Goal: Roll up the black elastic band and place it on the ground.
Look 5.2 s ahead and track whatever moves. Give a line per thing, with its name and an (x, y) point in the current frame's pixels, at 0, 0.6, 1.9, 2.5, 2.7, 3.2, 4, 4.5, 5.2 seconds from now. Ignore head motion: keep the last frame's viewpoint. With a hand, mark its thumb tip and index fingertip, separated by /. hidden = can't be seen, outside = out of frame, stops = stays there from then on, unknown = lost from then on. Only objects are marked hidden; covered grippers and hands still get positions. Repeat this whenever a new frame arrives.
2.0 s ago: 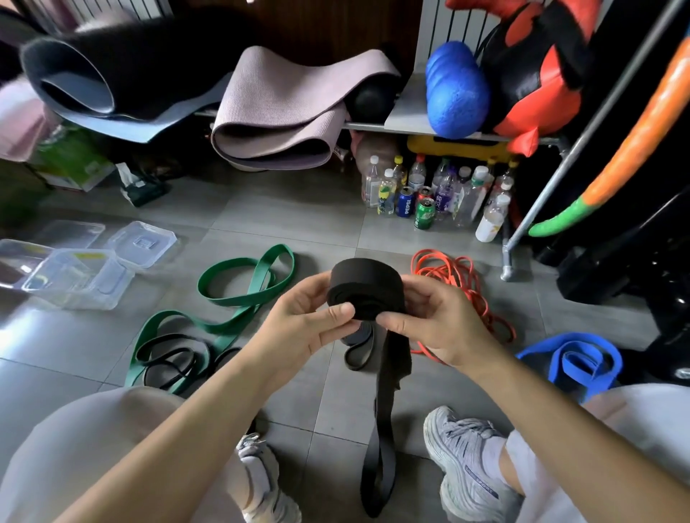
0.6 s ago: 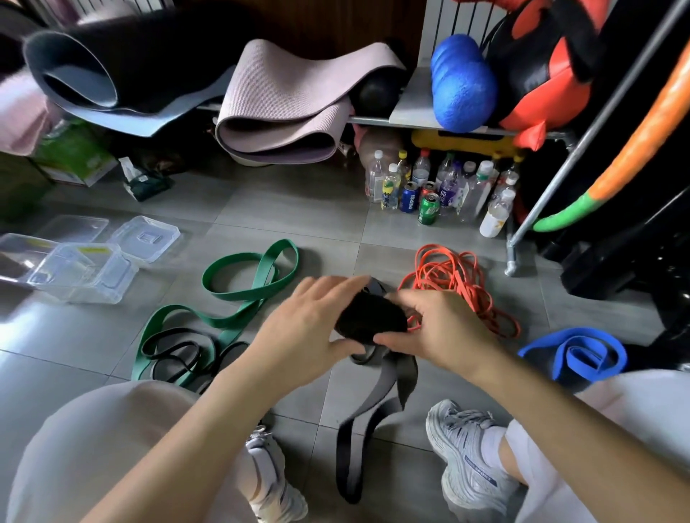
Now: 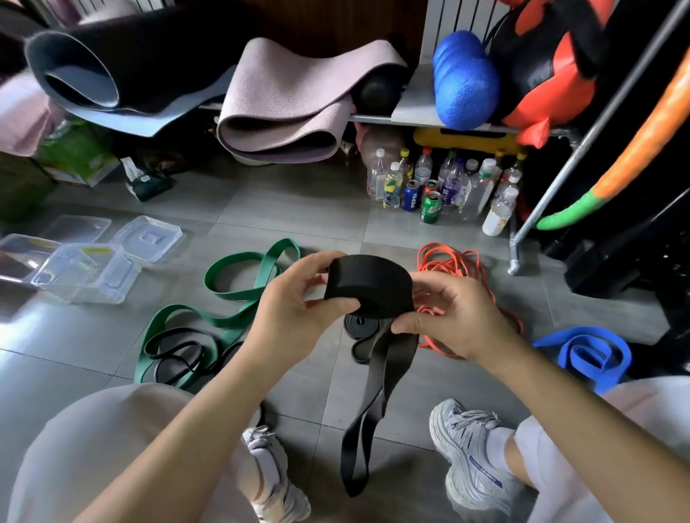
wide black elastic band: (370, 287) (382, 306) (378, 326) (340, 252) (289, 221) (239, 240) (273, 305) (386, 352) (366, 421)
left hand: (359, 304)/(356, 258) (380, 330)/(373, 267) (376, 342)/(384, 292) (318, 273)/(325, 225) (267, 241)/(261, 191) (222, 260)/(218, 218) (261, 326)/(278, 296) (377, 365)/(385, 332) (350, 451)/(360, 397)
right hand: (385, 330)/(383, 282) (385, 326)/(387, 305) (379, 345)/(375, 318) (380, 384)/(383, 364) (392, 400)/(391, 389) (453, 359)/(451, 361) (501, 356)/(497, 354) (403, 400)/(406, 341) (386, 449)/(380, 405)

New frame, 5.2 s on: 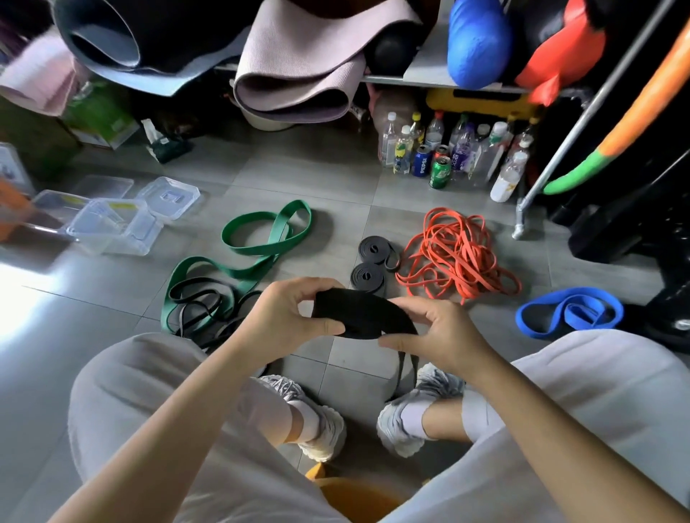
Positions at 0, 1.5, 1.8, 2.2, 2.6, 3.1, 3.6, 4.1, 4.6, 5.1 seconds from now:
wide black elastic band: (362, 314) (357, 323) (359, 337) (357, 314) (361, 327) (354, 317) (351, 304) (359, 330) (358, 295) (373, 152)
left hand: (347, 329)/(358, 290) (346, 333)/(332, 273) (360, 347)/(361, 307) (349, 335)/(348, 285) (353, 342)/(337, 284) (347, 339)/(344, 294) (334, 320)/(337, 296) (362, 339)/(362, 304) (348, 304)/(340, 274) (350, 143)/(353, 141)
right hand: (379, 343)/(374, 307) (373, 346)/(368, 311) (366, 357)/(358, 316) (379, 349)/(377, 300) (378, 351)/(372, 314) (384, 347)/(377, 304) (380, 332)/(376, 298) (373, 337)/(371, 301) (392, 333)/(385, 293) (401, 163)/(401, 153)

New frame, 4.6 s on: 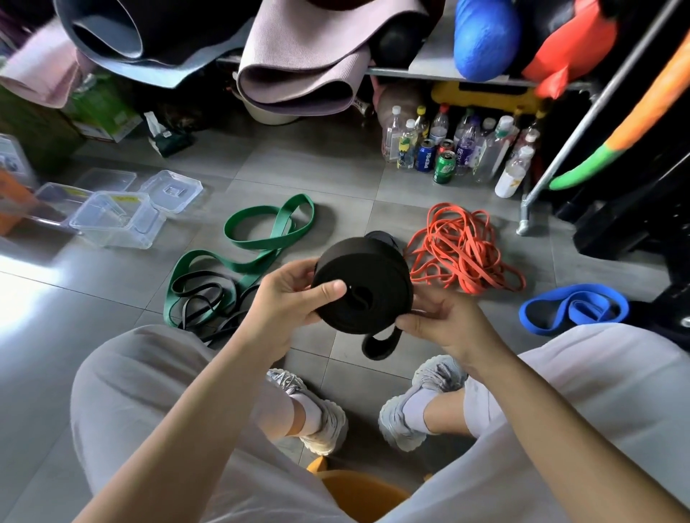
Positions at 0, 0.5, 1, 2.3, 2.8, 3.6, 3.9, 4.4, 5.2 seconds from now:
wide black elastic band: (362, 287) (379, 141) (359, 209) (346, 245) stops
narrow black elastic band: (210, 307) (210, 307) (210, 307) (210, 307) (210, 307) (274, 231) (283, 160) (283, 6) (368, 176)
left hand: (352, 295)/(344, 265) (356, 131)/(358, 130) (340, 209)/(334, 209) (338, 244)/(339, 250) (296, 286)/(293, 280) (345, 251)/(340, 258) (357, 177)/(353, 175) (324, 129)/(327, 131) (372, 249)/(385, 232)
right hand: (396, 325)/(390, 284) (407, 152)/(407, 142) (371, 214)/(381, 209) (347, 256)/(346, 254) (347, 269)/(348, 269) (351, 271)/(336, 250) (328, 223)/(332, 201) (363, 149)/(386, 160) (380, 274)/(379, 258)

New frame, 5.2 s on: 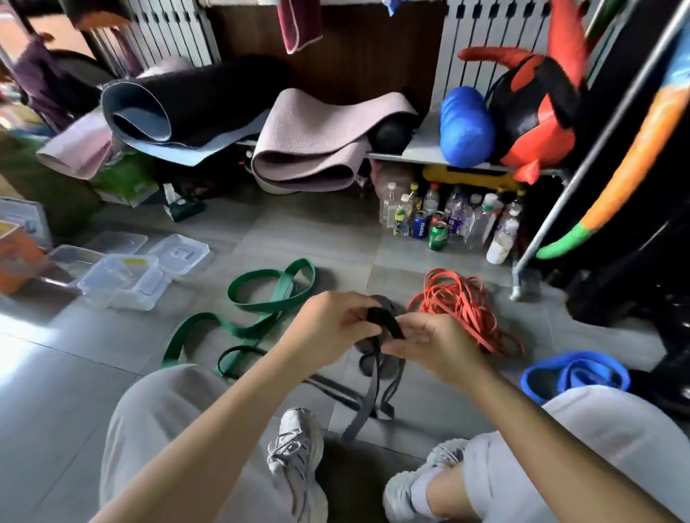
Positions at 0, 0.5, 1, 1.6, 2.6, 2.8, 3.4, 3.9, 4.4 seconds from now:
narrow black elastic band: (383, 329) (381, 337) (378, 394) (383, 383) (379, 383) (381, 395) (383, 390) (377, 385) (382, 379)
left hand: (374, 327)/(386, 311) (359, 344)/(363, 326) (362, 408)/(371, 387) (375, 391)/(379, 373) (385, 407)/(387, 386) (386, 417)/(382, 395) (379, 402)/(392, 377) (378, 404)/(374, 368) (370, 389)/(377, 363)
right hand: (382, 350)/(381, 335) (391, 362)/(390, 346) (381, 403)/(380, 403) (382, 412)/(376, 383) (389, 409)/(389, 376) (394, 413)/(382, 388) (387, 409)/(380, 377) (386, 410)/(378, 384) (388, 410)/(389, 380)

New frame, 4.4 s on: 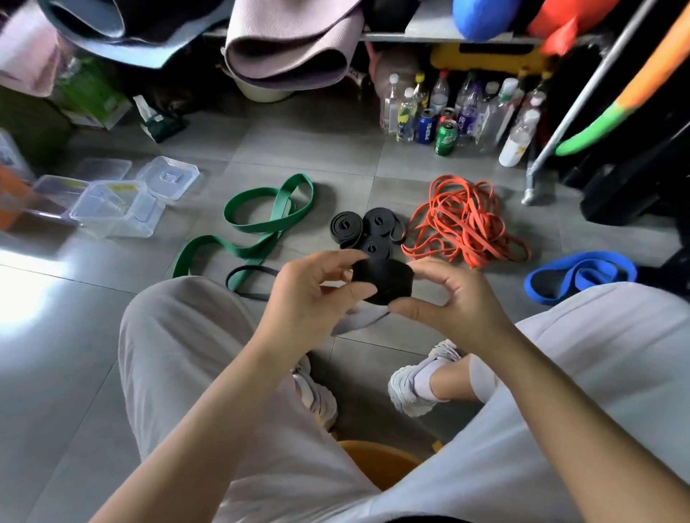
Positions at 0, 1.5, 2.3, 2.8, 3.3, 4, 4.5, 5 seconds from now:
narrow black elastic band: (382, 279) (417, 151) (409, 86) (392, 144) (382, 135) (371, 193) (379, 147) (380, 210)
left hand: (367, 286)/(373, 257) (391, 170)/(401, 141) (405, 95)/(400, 69) (382, 146)/(397, 112) (365, 149)/(372, 110) (367, 198)/(377, 181) (363, 149)/(369, 134) (371, 210)/(379, 190)
right hand: (386, 304)/(387, 275) (425, 175)/(424, 147) (418, 133)/(424, 91) (394, 162)/(397, 145) (401, 176)/(397, 143) (373, 210)/(369, 196) (397, 179)/(397, 151) (384, 226)/(377, 206)

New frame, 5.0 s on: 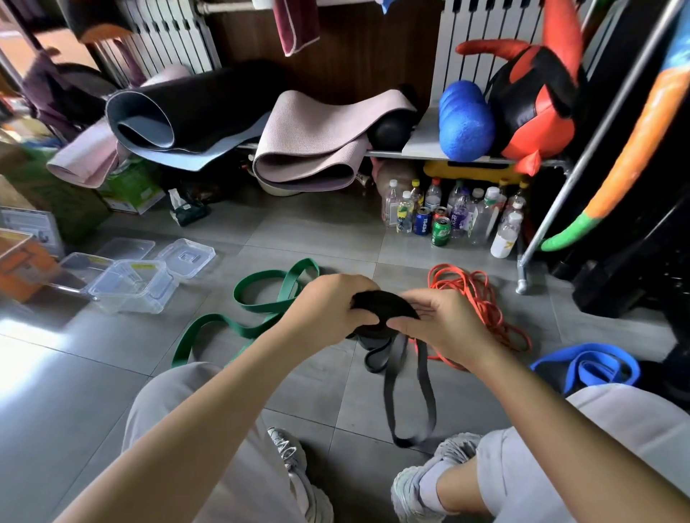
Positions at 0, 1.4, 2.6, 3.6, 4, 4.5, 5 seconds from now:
narrow black elastic band: (383, 308) (377, 284) (342, 269) (299, 289) (350, 328) (361, 321) (381, 293)
left hand: (374, 308)/(382, 291) (354, 291)/(355, 269) (330, 273)/(336, 259) (291, 288)/(298, 278) (345, 326)/(351, 319) (352, 323)/(362, 306) (362, 300)/(377, 291)
right hand: (386, 322)/(380, 304) (402, 313)/(400, 284) (404, 404)/(407, 392) (463, 373)/(455, 385) (369, 351)/(371, 318) (390, 337)/(383, 311) (403, 318)/(403, 297)

